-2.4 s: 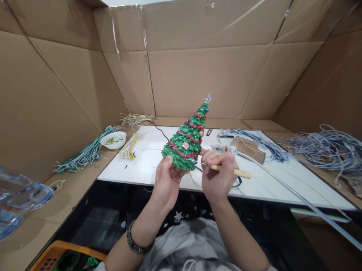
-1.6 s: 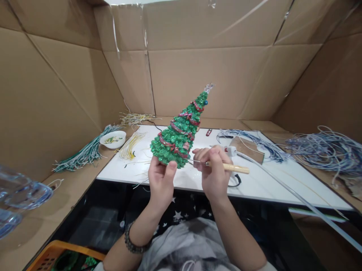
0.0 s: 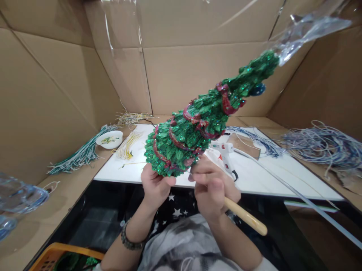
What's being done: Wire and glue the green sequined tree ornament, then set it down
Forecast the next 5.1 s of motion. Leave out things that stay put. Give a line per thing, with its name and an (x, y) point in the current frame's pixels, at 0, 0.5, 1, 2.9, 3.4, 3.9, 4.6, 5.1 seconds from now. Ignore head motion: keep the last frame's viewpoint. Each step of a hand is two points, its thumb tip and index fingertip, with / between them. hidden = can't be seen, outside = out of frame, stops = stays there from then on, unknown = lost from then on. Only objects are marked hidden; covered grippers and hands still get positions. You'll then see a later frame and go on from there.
green sequined Christmas tree ornament: (195, 126) (188, 127) (182, 127) hidden (193, 137) (179, 140) (158, 128) (55, 116)
wooden-handled awl: hidden (225, 199) (217, 191) hidden (226, 136) (215, 144) (262, 182) (254, 176)
left hand: (174, 178)/(169, 164) (173, 168)/(167, 155) (168, 158)/(172, 158) (157, 143)/(163, 150) (176, 154)/(182, 158) (181, 159)/(177, 158) (175, 153)/(161, 152) (94, 142)/(85, 149)

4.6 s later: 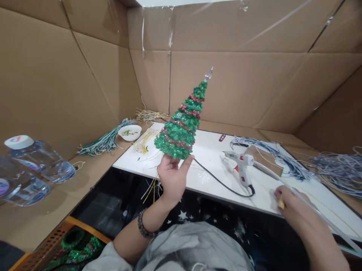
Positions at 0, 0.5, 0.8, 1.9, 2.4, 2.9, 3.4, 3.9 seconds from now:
green sequined Christmas tree ornament: (182, 126) (104, 102) (119, 104) (186, 127) (185, 130) (186, 133) (184, 118) (182, 124)
wooden-handled awl: (281, 202) (275, 193) (270, 186) stops
yellow and white LED wire: hidden (176, 168) (176, 168) (232, 172) (247, 185) (252, 204) (322, 230) (224, 196)
left hand: (195, 154)/(181, 150) (130, 130)/(118, 135) (138, 132)/(130, 132) (195, 150)/(183, 145) (192, 154)/(186, 151) (182, 157)/(175, 160) (168, 143)/(174, 144) (177, 144)/(175, 156)

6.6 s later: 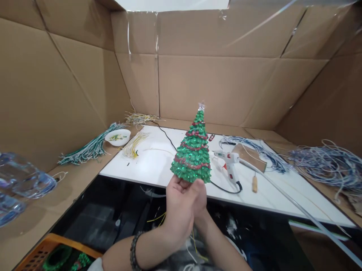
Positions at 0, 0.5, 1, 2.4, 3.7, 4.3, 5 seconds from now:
green sequined Christmas tree ornament: (194, 151) (203, 159) (189, 146) (183, 140) (189, 143) (191, 144) (193, 146)
yellow and white LED wire: hidden hidden hidden hidden (203, 197) (219, 194) (222, 197)
left hand: (206, 176)/(190, 165) (217, 188)/(201, 169) (191, 165)/(184, 157) (186, 159)/(180, 149) (193, 163)/(186, 165) (194, 162)/(191, 164) (195, 162)/(191, 154)

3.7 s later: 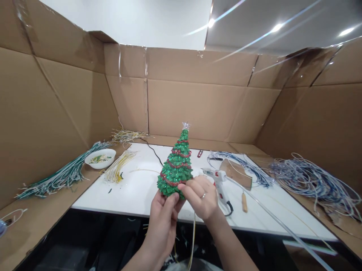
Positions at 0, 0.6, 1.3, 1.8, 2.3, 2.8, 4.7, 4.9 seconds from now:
green sequined Christmas tree ornament: (178, 166) (180, 166) (182, 168) (187, 168) (189, 172) (196, 172) (192, 170) (184, 171)
yellow and white LED wire: (194, 230) (211, 225) (214, 227) (216, 210) (205, 224) (208, 206) hidden hidden
left hand: (182, 188)/(176, 191) (183, 186)/(180, 188) (184, 187)/(180, 177) (183, 185)/(181, 185) (193, 192)/(189, 190) (186, 189)/(178, 189) (185, 185)/(182, 200) (183, 184)/(179, 201)
right hand: (183, 184)/(179, 191) (181, 184)/(189, 200) (187, 183)/(194, 156) (181, 184)/(198, 162) (180, 188)/(203, 167) (189, 187)/(210, 171) (182, 185)/(205, 163) unknown

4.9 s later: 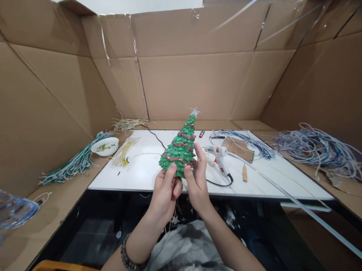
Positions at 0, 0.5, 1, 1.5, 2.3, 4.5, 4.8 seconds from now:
green sequined Christmas tree ornament: (181, 149) (183, 153) (185, 156) (185, 155) (184, 154) (171, 137) (173, 138)
left hand: (181, 160)/(178, 176) (183, 162)/(181, 176) (183, 163)/(181, 176) (183, 163)/(181, 176) (182, 164)/(181, 174) (171, 155)/(171, 165) (172, 159)/(176, 167)

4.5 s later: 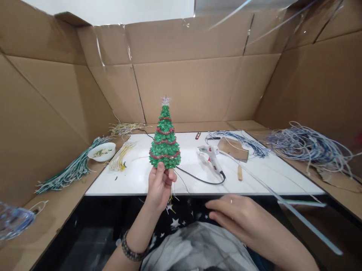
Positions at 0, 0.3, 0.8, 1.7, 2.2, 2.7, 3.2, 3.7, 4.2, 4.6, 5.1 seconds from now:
green sequined Christmas tree ornament: (165, 142) (167, 143) (173, 147) (174, 149) (175, 150) (174, 151) (164, 151) (163, 151) (161, 152) stops
white hot glue gun: (211, 155) (211, 155) (211, 155) (211, 155) (211, 155) (211, 155) (211, 155) (205, 167) (198, 181) (191, 182) (190, 181)
left hand: (165, 159)/(166, 169) (166, 163)/(170, 171) (174, 167)/(175, 173) (175, 164)/(176, 169) (173, 160)/(174, 165) (175, 162)/(177, 165) (162, 160)/(160, 165) (162, 158)/(160, 164) (164, 158)/(160, 167) stops
right hand: (210, 211)/(206, 209) (195, 177)/(190, 177) (186, 170)/(177, 170) (185, 167)/(180, 165) (180, 159)/(176, 151) (181, 160)/(176, 155) (199, 166)/(197, 164) unknown

